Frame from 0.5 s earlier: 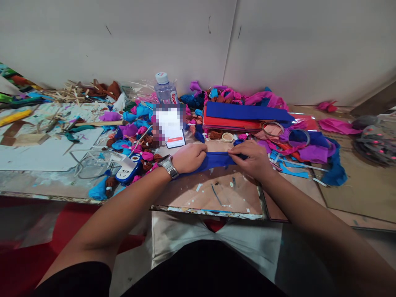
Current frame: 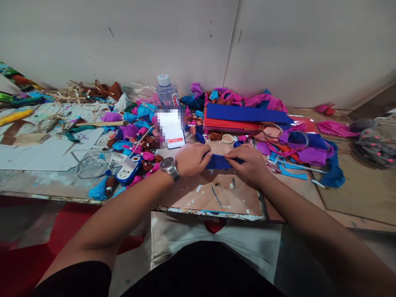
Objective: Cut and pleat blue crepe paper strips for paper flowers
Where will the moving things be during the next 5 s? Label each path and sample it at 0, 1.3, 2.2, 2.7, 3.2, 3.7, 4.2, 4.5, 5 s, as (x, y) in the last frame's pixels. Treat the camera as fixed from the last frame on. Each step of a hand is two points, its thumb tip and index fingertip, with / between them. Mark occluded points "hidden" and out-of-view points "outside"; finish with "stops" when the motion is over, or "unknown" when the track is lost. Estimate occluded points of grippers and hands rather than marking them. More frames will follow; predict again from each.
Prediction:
blue crepe paper strip: (215, 162) (212, 154) (211, 164) (211, 164) (211, 165) (211, 165) (212, 159) (212, 155) (212, 153)
left hand: (213, 153)/(208, 156) (192, 144)/(193, 145) (215, 157)/(212, 161) (216, 158)/(213, 161) (216, 161)/(216, 163) (214, 160)/(216, 161) (202, 153)/(207, 153) (197, 148)/(201, 150) (190, 144)/(194, 145)
right hand: (226, 158)/(224, 159) (235, 152)/(233, 150) (227, 159)/(223, 159) (226, 160)/(223, 159) (224, 162)/(220, 160) (223, 161)/(219, 160) (230, 157)/(225, 156) (235, 153)/(231, 152) (237, 150)/(234, 149)

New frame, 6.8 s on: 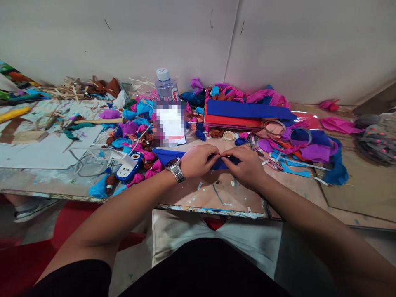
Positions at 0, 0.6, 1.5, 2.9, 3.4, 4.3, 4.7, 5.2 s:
left hand: (220, 156)/(218, 160) (220, 156)/(218, 158) (222, 157)/(219, 158) (219, 160)/(218, 161) (217, 161)/(216, 164) (213, 160)/(215, 165) (218, 157)/(213, 165) (218, 157)/(214, 163)

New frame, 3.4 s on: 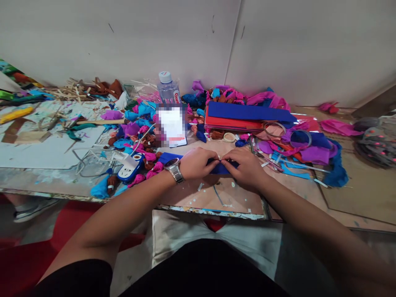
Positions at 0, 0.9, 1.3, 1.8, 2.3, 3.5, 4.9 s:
left hand: (218, 162)/(216, 166) (214, 162)/(216, 166) (219, 158)/(213, 166) (219, 158)/(215, 165) (220, 157)/(216, 164) (213, 157)/(213, 160) (220, 171)/(217, 164)

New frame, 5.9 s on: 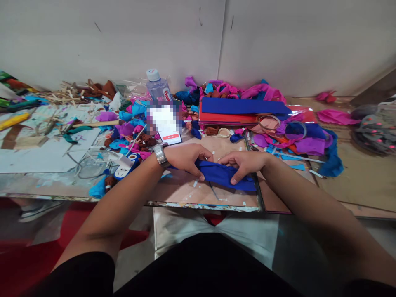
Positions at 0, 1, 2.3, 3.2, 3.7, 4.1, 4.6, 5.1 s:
blue crepe paper strip: (218, 173) (212, 167) (207, 165) stops
left hand: (204, 182)/(208, 171) (204, 172)/(205, 165) (212, 157)/(208, 161) (214, 158)/(209, 160) (213, 156)/(210, 160) (212, 158)/(210, 159) (211, 159)/(211, 161) (214, 163)/(215, 164)
right hand: (235, 187)/(215, 176) (221, 163)/(214, 158) (217, 161)/(213, 157) (217, 157)/(213, 157) (217, 157)/(214, 156) (218, 158)/(215, 158) (218, 159)/(215, 158) (219, 161)/(218, 164)

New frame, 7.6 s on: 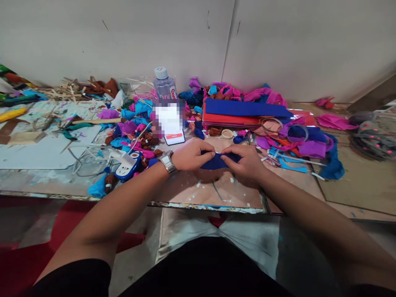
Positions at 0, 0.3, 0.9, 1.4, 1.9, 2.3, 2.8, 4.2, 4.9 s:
left hand: (215, 155)/(206, 162) (214, 154)/(206, 162) (216, 153)/(214, 156) (219, 153)/(213, 160) (217, 159)/(216, 159) stops

